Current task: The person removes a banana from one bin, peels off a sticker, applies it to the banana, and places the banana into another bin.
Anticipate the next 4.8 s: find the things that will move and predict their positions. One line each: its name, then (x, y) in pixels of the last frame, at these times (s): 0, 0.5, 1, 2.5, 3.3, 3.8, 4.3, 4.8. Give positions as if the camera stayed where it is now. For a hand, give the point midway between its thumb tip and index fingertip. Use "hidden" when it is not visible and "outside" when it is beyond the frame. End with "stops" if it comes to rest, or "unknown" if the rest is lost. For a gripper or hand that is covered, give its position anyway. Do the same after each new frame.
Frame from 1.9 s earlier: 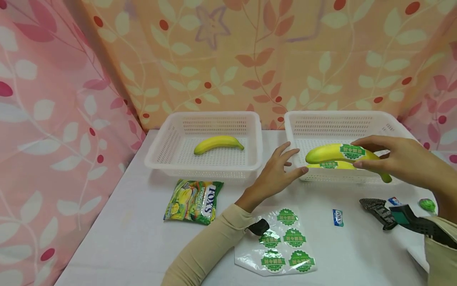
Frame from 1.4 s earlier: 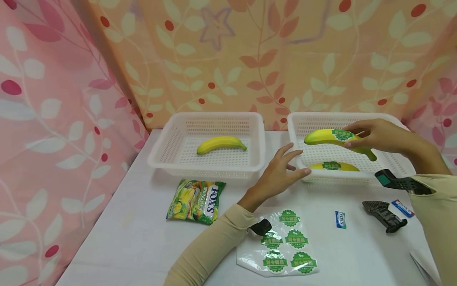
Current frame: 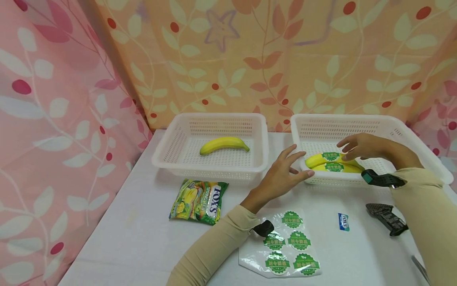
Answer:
left hand: (310, 163) (311, 163) (311, 164) (169, 152) stops
right hand: (342, 155) (337, 160) (330, 177) (331, 177) (258, 144) (233, 142) (226, 137) (230, 140)

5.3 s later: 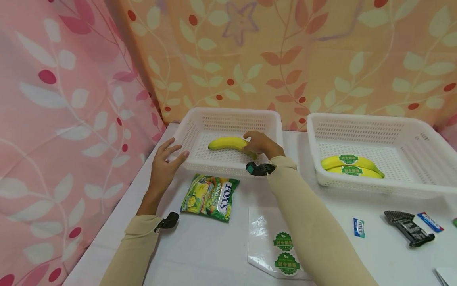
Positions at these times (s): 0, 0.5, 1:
yellow banana: (233, 143) (233, 145) (230, 133)

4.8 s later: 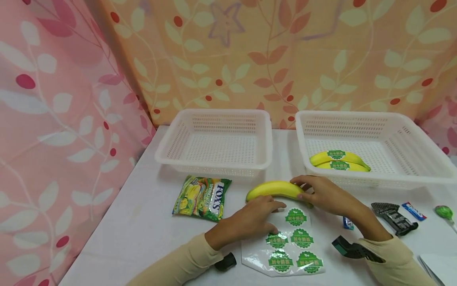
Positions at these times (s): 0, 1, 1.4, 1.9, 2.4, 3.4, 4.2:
green round sticker: (296, 217) (292, 209) (293, 208) (295, 198) (284, 200) (280, 188) (276, 195)
left hand: (282, 222) (280, 209) (283, 216) (288, 209) (281, 196) (274, 190) (273, 195)
right hand: (293, 191) (290, 218) (299, 212) (303, 201) (289, 208) (287, 192) (284, 194)

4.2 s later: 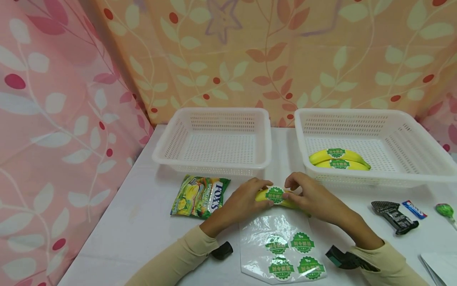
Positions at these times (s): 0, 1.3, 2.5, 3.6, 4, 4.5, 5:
yellow banana: (276, 195) (276, 198) (327, 192) (357, 180) (357, 151) (346, 134) (338, 141)
green round sticker: (275, 195) (276, 198) (328, 190) (361, 178) (362, 150) (348, 132) (339, 139)
left hand: (273, 194) (272, 201) (277, 189) (313, 158) stops
right hand: (284, 194) (274, 202) (332, 194) (367, 180) (366, 154) (355, 135) (345, 142)

